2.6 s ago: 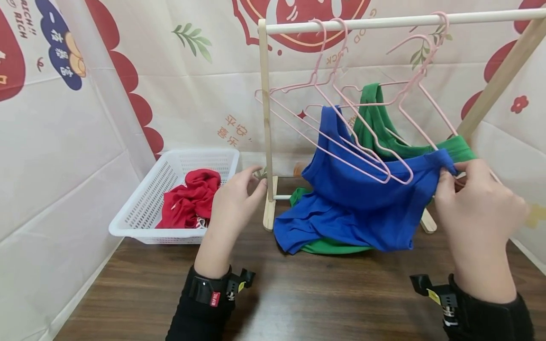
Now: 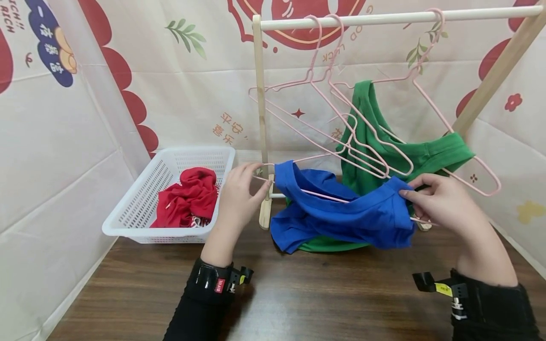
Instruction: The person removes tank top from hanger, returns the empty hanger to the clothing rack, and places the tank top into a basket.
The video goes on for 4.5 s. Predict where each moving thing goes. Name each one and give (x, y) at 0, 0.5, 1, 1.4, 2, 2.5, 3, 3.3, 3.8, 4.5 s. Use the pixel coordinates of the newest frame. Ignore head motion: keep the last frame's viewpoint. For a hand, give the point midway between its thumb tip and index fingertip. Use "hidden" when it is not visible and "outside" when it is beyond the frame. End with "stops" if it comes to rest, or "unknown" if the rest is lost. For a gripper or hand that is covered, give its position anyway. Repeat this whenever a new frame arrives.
blue tank top: (341, 214) (338, 216) (333, 219) (328, 221) (322, 220) (320, 220) (319, 219) (318, 219) (321, 220) (323, 222)
pink wire hanger: (345, 176) (337, 182) (329, 190) (322, 195) (314, 199) (308, 202) (307, 205) (306, 205) (308, 198) (310, 196)
left hand: (274, 172) (283, 178) (285, 184) (278, 191) (270, 198) (266, 204) (265, 206) (263, 209) (265, 205) (271, 207)
right hand: (412, 191) (403, 195) (396, 198) (391, 201) (380, 204) (376, 206) (376, 207) (378, 208) (387, 201) (397, 196)

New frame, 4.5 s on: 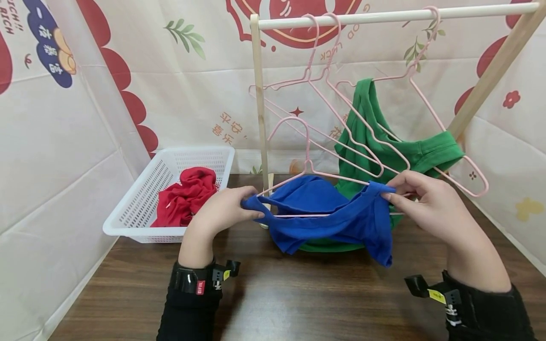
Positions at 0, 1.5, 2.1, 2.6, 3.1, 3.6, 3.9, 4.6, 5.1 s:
pink wire hanger: (309, 194) (312, 186) (323, 193) (332, 195) (336, 196) (340, 194) (344, 192) (358, 187) (362, 186)
left hand: (270, 206) (265, 202) (266, 208) (272, 209) (275, 208) (277, 196) (280, 190) (264, 175) (254, 169)
right hand: (396, 193) (394, 188) (377, 189) (360, 186) (356, 186) (361, 184) (365, 181) (383, 173) (390, 172)

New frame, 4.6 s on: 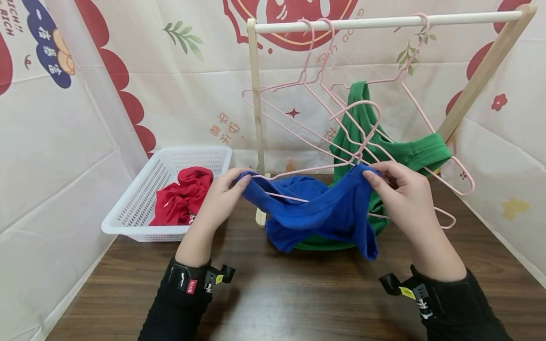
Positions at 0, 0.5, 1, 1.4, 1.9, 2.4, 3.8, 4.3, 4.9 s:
pink wire hanger: (352, 187) (355, 185) (356, 181) (347, 180) (337, 182) (335, 184) (316, 184) (306, 175) (291, 169)
left hand: (261, 174) (251, 169) (246, 169) (250, 172) (256, 172) (264, 178) (233, 170) (219, 165) (204, 164)
right hand: (375, 173) (382, 172) (381, 168) (370, 168) (359, 170) (359, 168) (349, 175) (354, 176) (360, 174)

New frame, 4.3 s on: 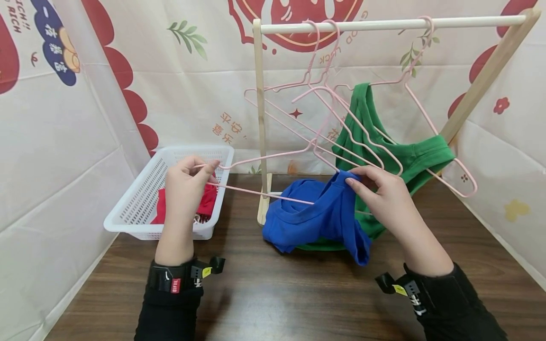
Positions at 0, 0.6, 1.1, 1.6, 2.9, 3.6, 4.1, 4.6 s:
pink wire hanger: (309, 175) (294, 169) (282, 170) (265, 166) (280, 177) (289, 178) stops
left hand: (223, 164) (208, 163) (200, 165) (186, 164) (201, 167) (208, 166) (206, 165) (200, 166)
right hand: (357, 177) (363, 175) (366, 178) (368, 180) (359, 183) (356, 201) (360, 200) (363, 202)

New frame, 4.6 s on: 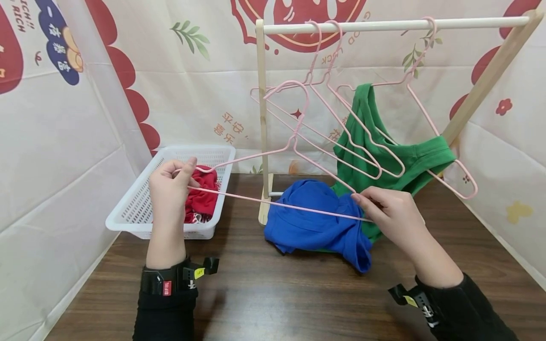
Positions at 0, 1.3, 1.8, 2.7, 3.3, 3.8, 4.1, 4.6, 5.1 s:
pink wire hanger: (291, 177) (295, 177) (310, 169) (399, 127) (449, 122) (471, 128) (457, 128) (435, 128) (418, 120)
left hand: (202, 165) (202, 164) (204, 157) (220, 163) (234, 167) (243, 170) stops
right hand: (365, 203) (389, 208) (406, 202) (474, 193) (519, 194) outside unknown

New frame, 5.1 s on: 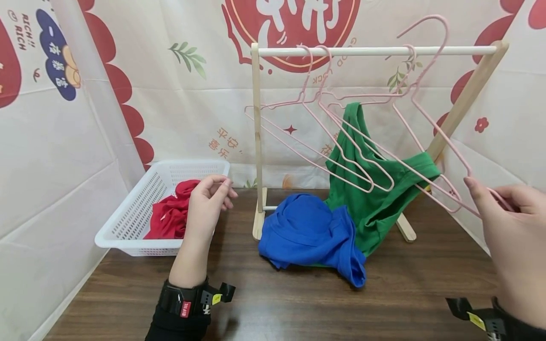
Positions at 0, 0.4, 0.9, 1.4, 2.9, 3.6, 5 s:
pink wire hanger: (403, 135) (386, 134) (368, 125) (357, 127) (345, 135) stops
left hand: (239, 182) (242, 181) (248, 182) (249, 183) (250, 185) (249, 184) (270, 190)
right hand: (486, 190) (463, 182) (438, 170) (422, 161) (408, 170) (415, 168) (375, 197)

